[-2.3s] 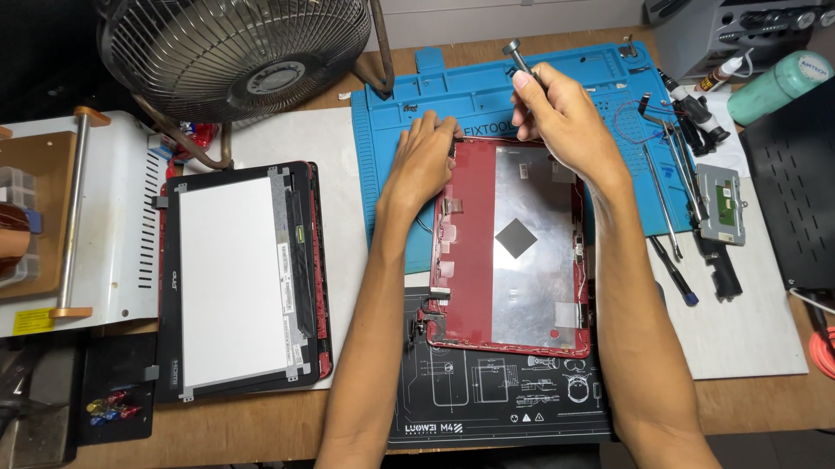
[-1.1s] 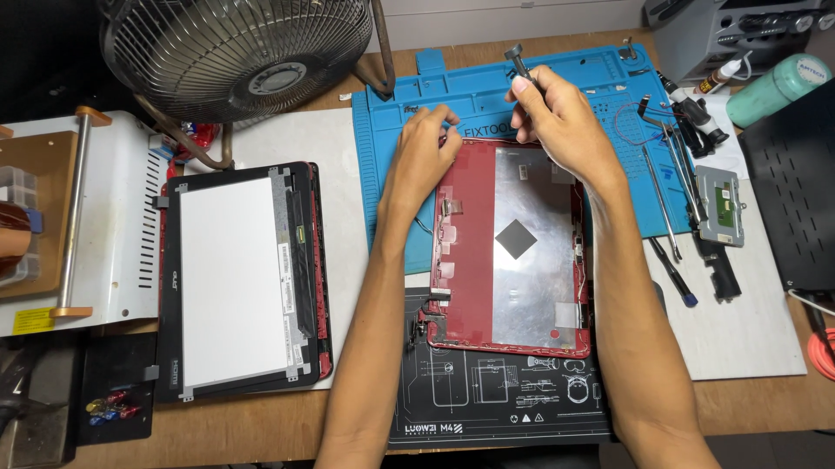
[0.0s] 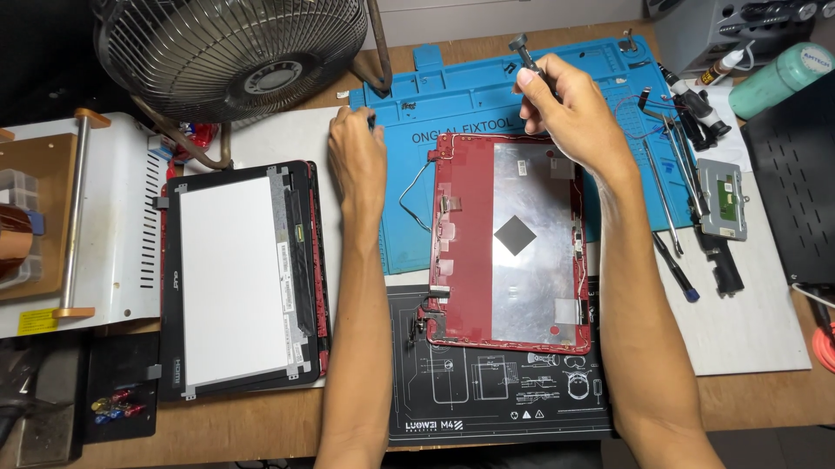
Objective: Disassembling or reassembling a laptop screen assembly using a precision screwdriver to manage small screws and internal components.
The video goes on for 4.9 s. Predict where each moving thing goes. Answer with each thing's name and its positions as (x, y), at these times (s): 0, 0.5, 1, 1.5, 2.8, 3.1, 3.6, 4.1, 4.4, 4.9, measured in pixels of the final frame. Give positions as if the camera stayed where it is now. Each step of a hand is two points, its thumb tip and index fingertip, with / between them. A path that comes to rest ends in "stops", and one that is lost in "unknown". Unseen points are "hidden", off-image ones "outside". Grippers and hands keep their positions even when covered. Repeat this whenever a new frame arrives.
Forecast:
red laptop lid cover: (509, 244) (509, 244) (510, 244) (511, 241) (509, 128) (519, 109) (530, 103) (515, 269) (518, 253) (503, 229)
silver precision screwdriver: (532, 68) (539, 75) (586, 105) (580, 105) (732, 11) (715, 59) (694, 66) (585, 100) (601, 89) (590, 98)
left hand: (379, 130)/(368, 109) (405, 121)/(388, 105) (476, 142)/(461, 126) (470, 147)/(454, 131) (382, 91)/(388, 88) (394, 91)/(397, 85) (361, 72)/(405, 92) (494, 125)/(522, 131) (486, 125)/(491, 120) (434, 130)/(433, 119)
right hand: (521, 74)/(522, 97) (526, 80)/(527, 107) (576, 106)/(587, 137) (565, 108)/(571, 129) (729, 12)/(694, 45) (678, 49)/(688, 75) (651, 87)/(676, 73) (562, 146)/(585, 121) (629, 47)/(593, 97) (552, 124)/(577, 108)

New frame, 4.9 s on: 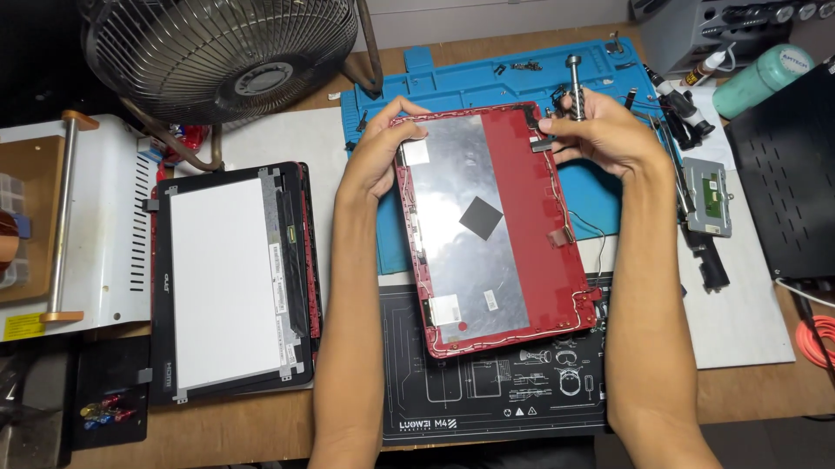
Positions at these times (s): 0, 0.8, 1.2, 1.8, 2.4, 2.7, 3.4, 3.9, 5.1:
red laptop lid cover: (494, 228) (470, 231) (475, 247) stops
silver precision screwdriver: (578, 99) (561, 101) (553, 103) (556, 91) (531, 116) (529, 116) (527, 117) (526, 116) (526, 125)
left hand: (426, 130)/(424, 120) (403, 143)/(408, 137) (418, 138)/(406, 153) (446, 139)/(447, 147) stops
right hand: (542, 124)/(565, 108) (525, 113)/(544, 113) (518, 131)/(544, 115) (541, 95)/(548, 103) (520, 119)/(521, 113) (517, 119)/(517, 114) (518, 121)/(516, 115) (516, 120)/(516, 113) (505, 118)/(535, 115)

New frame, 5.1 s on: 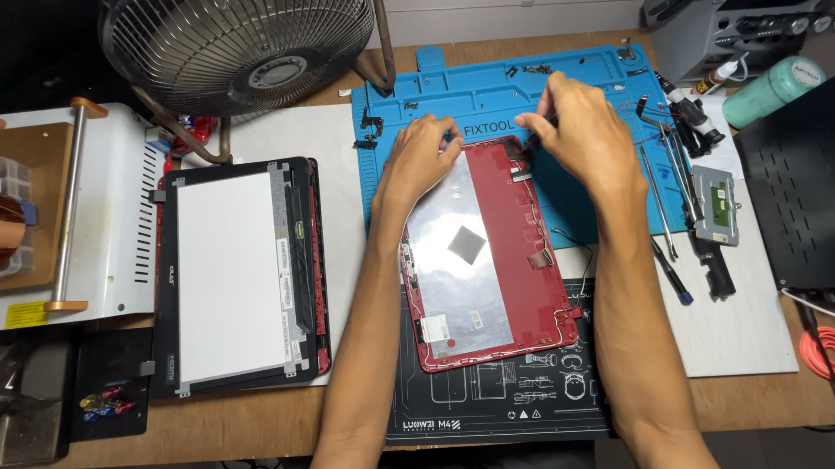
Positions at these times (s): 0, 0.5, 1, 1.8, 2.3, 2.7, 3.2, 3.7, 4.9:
right hand: (518, 120)/(549, 118) (517, 131)/(527, 118) (519, 135)/(541, 112) (529, 125)/(539, 122) (519, 124)/(544, 115) (529, 125)/(540, 120) (524, 119)/(545, 118) (520, 140)/(545, 118) (532, 130)/(545, 121)

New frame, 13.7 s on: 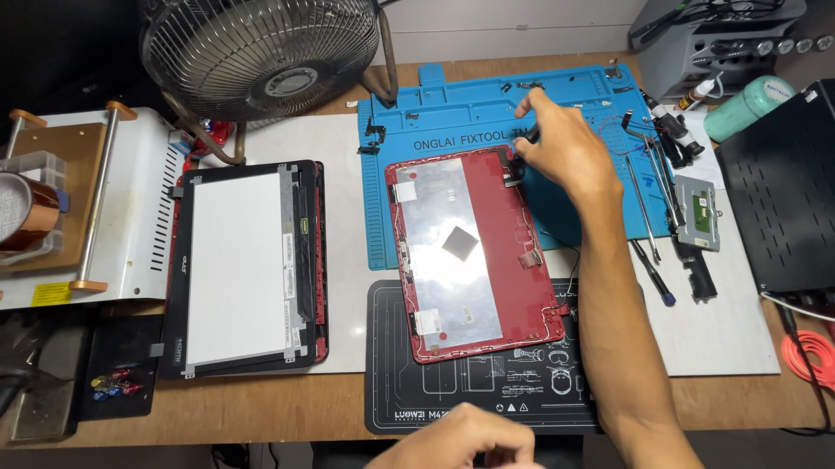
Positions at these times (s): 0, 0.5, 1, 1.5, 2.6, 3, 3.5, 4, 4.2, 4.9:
left hand: outside (525, 215)/(511, 233) (506, 100)/(499, 114) (485, 133)/(485, 141) (486, 149)/(487, 151) (488, 149)/(487, 151) (491, 150)/(491, 152) (490, 147)/(489, 151) (491, 148)/(489, 151) (505, 149)/(515, 128)

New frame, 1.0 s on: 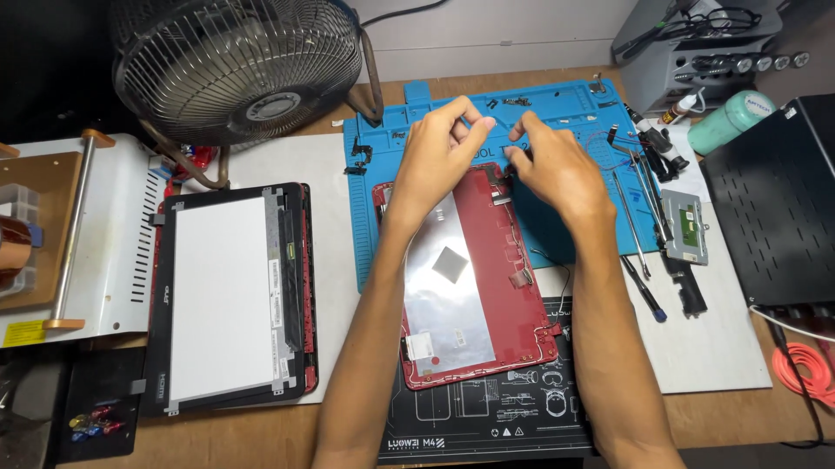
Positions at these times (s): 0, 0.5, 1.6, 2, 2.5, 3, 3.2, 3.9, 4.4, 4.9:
silver precision screwdriver: (524, 155) (524, 153) (521, 152) (518, 158) (519, 156) (518, 155) (518, 158) (508, 148) (477, 141) (442, 132)
left hand: (490, 123)/(483, 137) (471, 152)/(471, 160) (472, 167)/(474, 170) (474, 167)/(474, 169) (478, 168)/(477, 170) (476, 165)/(476, 169) (477, 166)/(476, 169) (491, 168)/(500, 147) (477, 158)/(479, 146) (456, 136)/(453, 125)
right hand: (511, 155)/(514, 143) (512, 165)/(511, 142) (509, 157)/(513, 140) (509, 170)/(509, 141) (510, 159)/(512, 140) (508, 158)/(511, 138) (507, 167)/(510, 142) (498, 160)/(499, 130) (469, 157)/(487, 121) (482, 161)/(488, 134)

